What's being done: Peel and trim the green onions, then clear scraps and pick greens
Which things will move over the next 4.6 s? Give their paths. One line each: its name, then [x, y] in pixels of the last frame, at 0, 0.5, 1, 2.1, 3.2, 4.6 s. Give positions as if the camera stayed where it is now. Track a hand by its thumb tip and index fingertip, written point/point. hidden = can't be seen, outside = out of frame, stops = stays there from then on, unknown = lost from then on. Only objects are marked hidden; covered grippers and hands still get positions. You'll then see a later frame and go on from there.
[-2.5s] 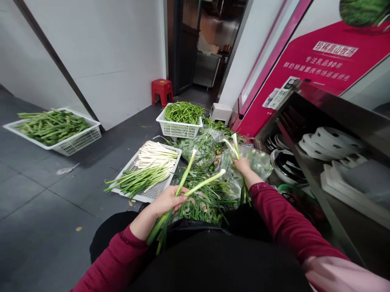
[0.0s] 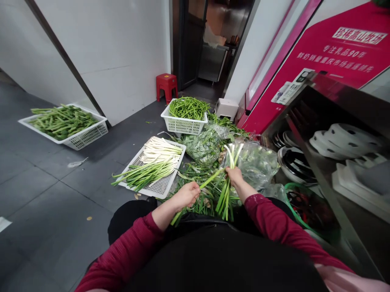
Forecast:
bunch of peeled green onions: [229, 178] [247, 171] [232, 173] [238, 174] [181, 163] hidden
single green onion: [200, 187] [188, 184] [189, 177] [185, 185] hidden hidden
white basket of green onions: [153, 166] [153, 166] [153, 166] [153, 166] [153, 166] [164, 171]
left hand: [202, 188]/[199, 190] [187, 186]/[182, 190] [192, 176]/[189, 183] [189, 180]/[185, 188] [179, 180]/[178, 176] unknown
right hand: [223, 168]/[224, 167] [246, 163]/[245, 164] [224, 164]/[226, 165] [234, 164]/[236, 165] [185, 167]/[184, 164] [179, 170]/[182, 173]

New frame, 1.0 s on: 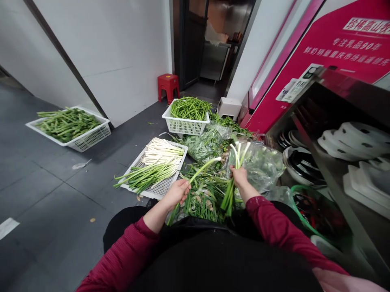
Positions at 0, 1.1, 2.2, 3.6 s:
bunch of peeled green onions: [235, 176] [242, 178] [182, 167] hidden
single green onion: [190, 182] [185, 190] hidden hidden
white basket of green onions: [154, 167] [154, 167] [154, 167] [166, 172]
left hand: [193, 181]/[190, 187] [189, 186]/[186, 193] [180, 184]/[179, 179] unknown
right hand: [226, 167]/[229, 167] [237, 167]/[239, 167] [186, 171]/[185, 168] [181, 172]/[184, 175]

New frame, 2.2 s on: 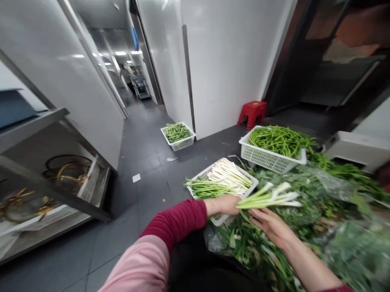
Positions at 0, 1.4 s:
white basket of green onions: [221, 183] [229, 195]
right hand: [261, 210]/[260, 205] [246, 205]/[249, 210]

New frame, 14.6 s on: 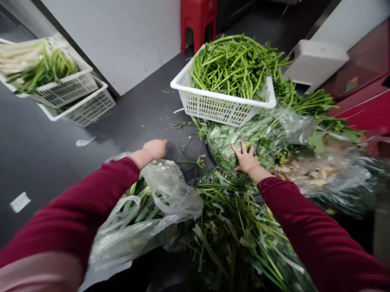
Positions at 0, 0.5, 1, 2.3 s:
right hand: [236, 169]/[233, 145] [237, 160]/[230, 145] [235, 161]/[230, 147] [238, 159]/[230, 146]

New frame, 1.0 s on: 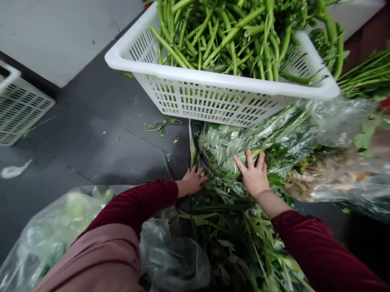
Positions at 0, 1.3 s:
left hand: [201, 186]/[207, 175] [191, 141]/[185, 134]

